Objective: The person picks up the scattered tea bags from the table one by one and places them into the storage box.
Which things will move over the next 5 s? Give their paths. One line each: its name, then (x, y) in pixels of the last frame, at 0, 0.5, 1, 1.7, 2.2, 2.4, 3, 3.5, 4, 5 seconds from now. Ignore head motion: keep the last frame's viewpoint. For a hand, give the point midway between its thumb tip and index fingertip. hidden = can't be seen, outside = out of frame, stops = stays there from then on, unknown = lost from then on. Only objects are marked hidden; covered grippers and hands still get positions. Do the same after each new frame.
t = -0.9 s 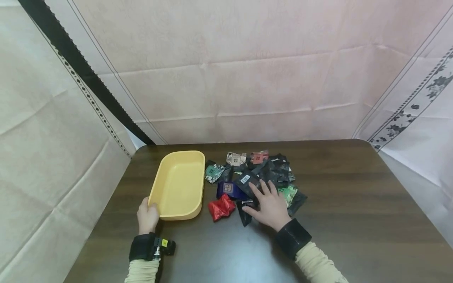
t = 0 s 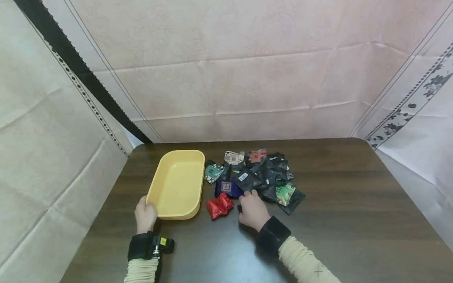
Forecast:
small black crumpled tea packet: (241, 208) (222, 192) (180, 190) (187, 180) stops
right hand: (241, 210) (221, 194) (183, 192) (154, 196) (194, 191) (205, 196) (209, 215) (215, 211) (192, 190) (162, 196)

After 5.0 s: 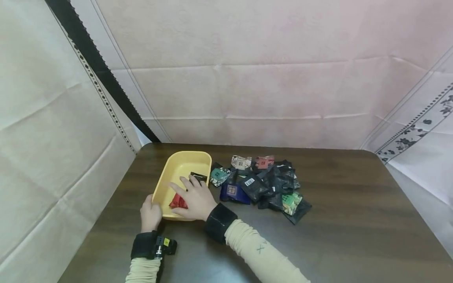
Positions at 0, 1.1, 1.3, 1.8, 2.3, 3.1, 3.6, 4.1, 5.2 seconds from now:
black tea sachet with barcode: (253, 186) (253, 186) (255, 185) (255, 182) (249, 176) (178, 185) (183, 204) stops
right hand: (169, 197) (242, 184) (244, 185) (245, 186) (239, 179) (178, 190) (170, 196) (197, 185) (219, 196)

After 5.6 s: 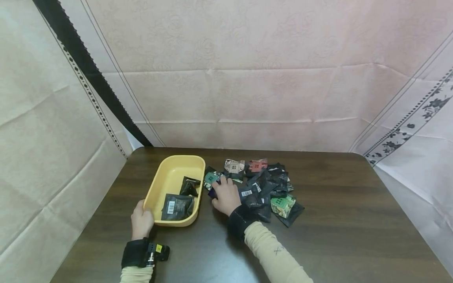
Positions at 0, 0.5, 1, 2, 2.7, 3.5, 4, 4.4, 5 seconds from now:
blue tea packet: (219, 191) (195, 188) (175, 198) (166, 212) stops
black tea sachet with barcode: (251, 197) (251, 197) (251, 197) (251, 197) (251, 197) (246, 200) (246, 198) (242, 192) (216, 189)
right hand: (212, 191) (188, 190) (164, 198) (209, 186) (241, 190) (237, 201) (240, 198) (235, 190) (209, 184)

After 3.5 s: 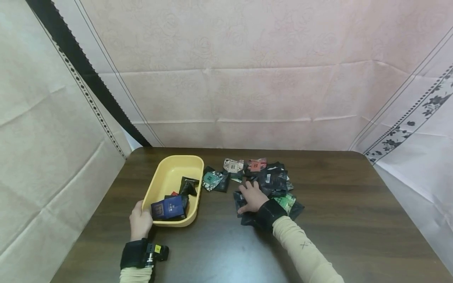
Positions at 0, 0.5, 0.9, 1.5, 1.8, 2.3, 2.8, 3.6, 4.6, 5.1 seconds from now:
black tea sachet with barcode: (244, 200) (245, 197) (241, 192) (214, 189) (194, 191) (167, 198) (172, 204) stops
right hand: (237, 201) (239, 197) (234, 190) (207, 184) (189, 185) (161, 195) (147, 194) (199, 192) (242, 221) (244, 217)

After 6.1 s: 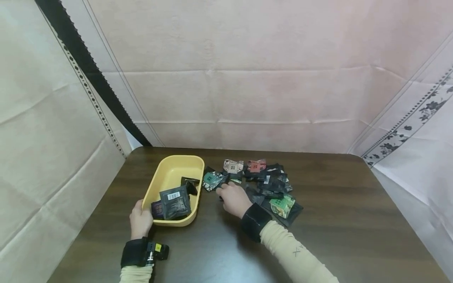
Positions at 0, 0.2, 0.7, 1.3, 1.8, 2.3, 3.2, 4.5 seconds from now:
black tea sachet with barcode: (226, 197) (216, 194) (189, 191) (188, 187) stops
black tea sachet with barcode: (253, 197) (253, 197) (253, 197) (253, 197) (253, 197) (253, 197) (243, 202) (227, 182)
right hand: (220, 197) (212, 196) (187, 194) (168, 191) (175, 190) (216, 187) (233, 202) (223, 190)

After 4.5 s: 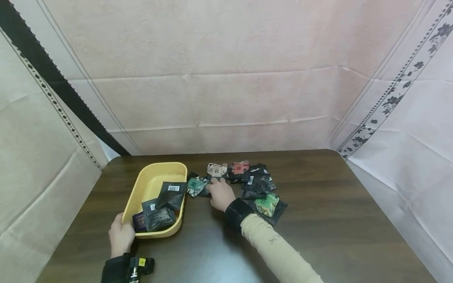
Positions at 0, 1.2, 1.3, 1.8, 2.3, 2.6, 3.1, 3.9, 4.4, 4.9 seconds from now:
black tea sachet with barcode: (212, 186) (161, 184) stops
black tea sachet with barcode: (258, 182) (258, 182) (258, 182) (258, 182) (258, 182) (259, 182) (254, 180) (229, 175) (175, 182) (171, 188)
right hand: (208, 194) (150, 189) (150, 189) (177, 184) (237, 176) (245, 180) (248, 180) (226, 174) (176, 183) (155, 189)

